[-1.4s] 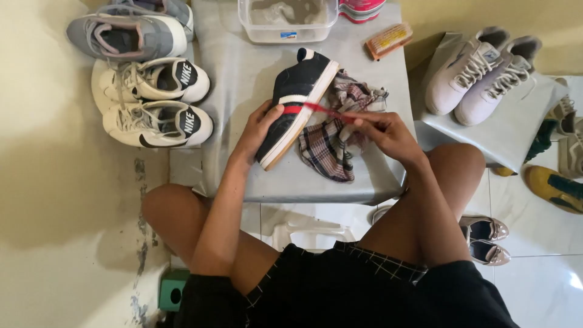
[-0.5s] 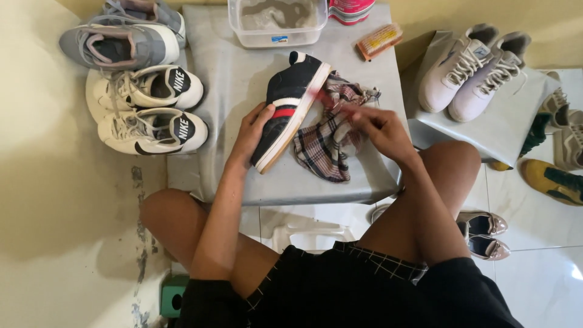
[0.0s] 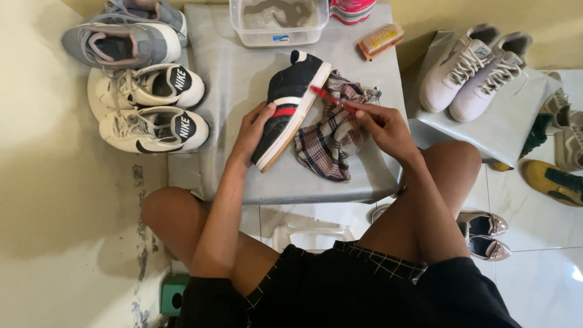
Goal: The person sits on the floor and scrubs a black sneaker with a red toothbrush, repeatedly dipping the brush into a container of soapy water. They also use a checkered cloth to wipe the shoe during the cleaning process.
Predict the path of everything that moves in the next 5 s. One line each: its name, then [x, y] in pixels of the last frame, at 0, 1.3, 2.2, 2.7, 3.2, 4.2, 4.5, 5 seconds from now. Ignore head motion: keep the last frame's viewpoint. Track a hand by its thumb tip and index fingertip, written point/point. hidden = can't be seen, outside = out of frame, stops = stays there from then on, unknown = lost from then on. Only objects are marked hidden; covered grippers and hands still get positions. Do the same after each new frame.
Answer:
red toothbrush: [339, 102] [334, 109] [335, 112] [342, 94] [332, 110] [344, 90] [338, 100] [332, 109]
right hand: [355, 114]/[344, 103] [349, 119]/[339, 110] [349, 121]/[343, 114] [358, 106]/[353, 99] [347, 119]/[340, 112] [360, 105]/[354, 96] [349, 111]/[344, 105] [349, 118]/[341, 109]

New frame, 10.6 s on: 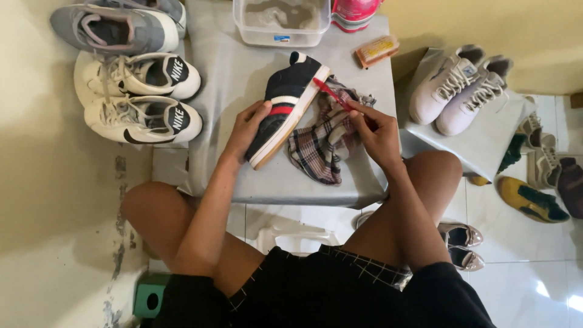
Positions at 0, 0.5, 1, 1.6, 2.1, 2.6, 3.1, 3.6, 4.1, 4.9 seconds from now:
red toothbrush: [338, 98] [335, 108] [329, 114] [335, 111] [347, 95] [330, 114] [348, 95] [345, 99] [340, 106] [330, 118]
right hand: [352, 114]/[347, 104] [346, 120]/[342, 113] [344, 125]/[339, 116] [346, 122]/[342, 115] [355, 111]/[353, 103] [345, 127]/[338, 116] [360, 111]/[355, 100] [356, 113]/[350, 103] [349, 118]/[341, 110] [345, 128]/[335, 117]

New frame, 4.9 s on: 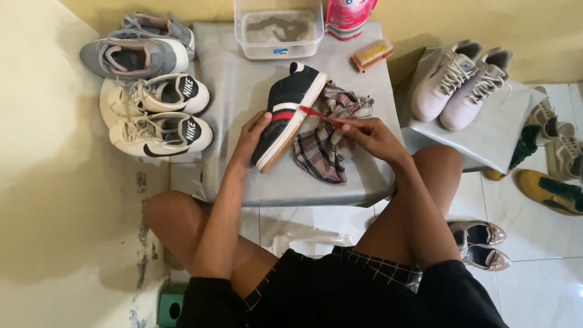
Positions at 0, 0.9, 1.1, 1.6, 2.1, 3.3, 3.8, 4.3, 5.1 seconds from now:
red toothbrush: [328, 119] [341, 96] [335, 108] [329, 110] [330, 103] [334, 100] [345, 92] [336, 96] [341, 98]
right hand: [343, 128]/[333, 118] [352, 109]/[347, 100] [346, 119]/[341, 111] [340, 118]/[335, 110] [345, 112]/[339, 105] [345, 111]/[347, 106] [355, 103]/[358, 102] [347, 106]/[348, 104] [353, 111]/[353, 106]

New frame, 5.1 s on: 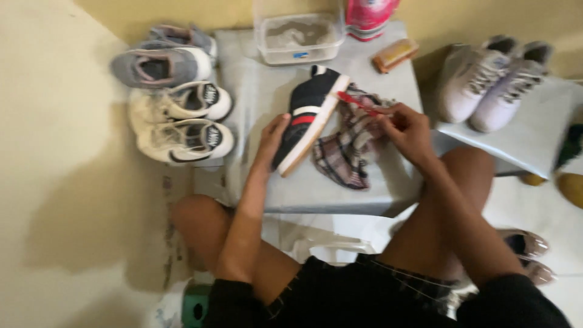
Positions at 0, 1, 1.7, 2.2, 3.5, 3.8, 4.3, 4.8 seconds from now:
red toothbrush: [365, 107] [362, 110] [367, 112] [356, 126] [355, 117] [357, 114] [364, 105] [354, 122]
left hand: [289, 115]/[291, 116] [293, 114]/[298, 119] [295, 131]/[293, 113] [320, 162]/[293, 135] [313, 173]/[296, 133] [303, 166]/[290, 132] [317, 156]/[294, 131] [316, 156]/[297, 128]
right hand: [378, 120]/[378, 114] [375, 121]/[373, 119] [375, 125]/[376, 123] [366, 137]/[365, 130] [367, 129]/[367, 121] [369, 126]/[366, 122] [376, 120]/[371, 107] [369, 135]/[363, 124]

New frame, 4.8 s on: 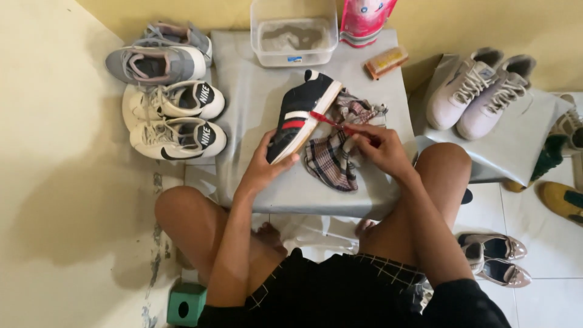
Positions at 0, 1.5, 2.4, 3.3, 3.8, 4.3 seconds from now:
left hand: [301, 158]/[284, 130] [292, 146]/[284, 133] [285, 132]/[284, 134] [281, 130]/[284, 134] [284, 132]/[287, 135] [288, 133]/[290, 136]

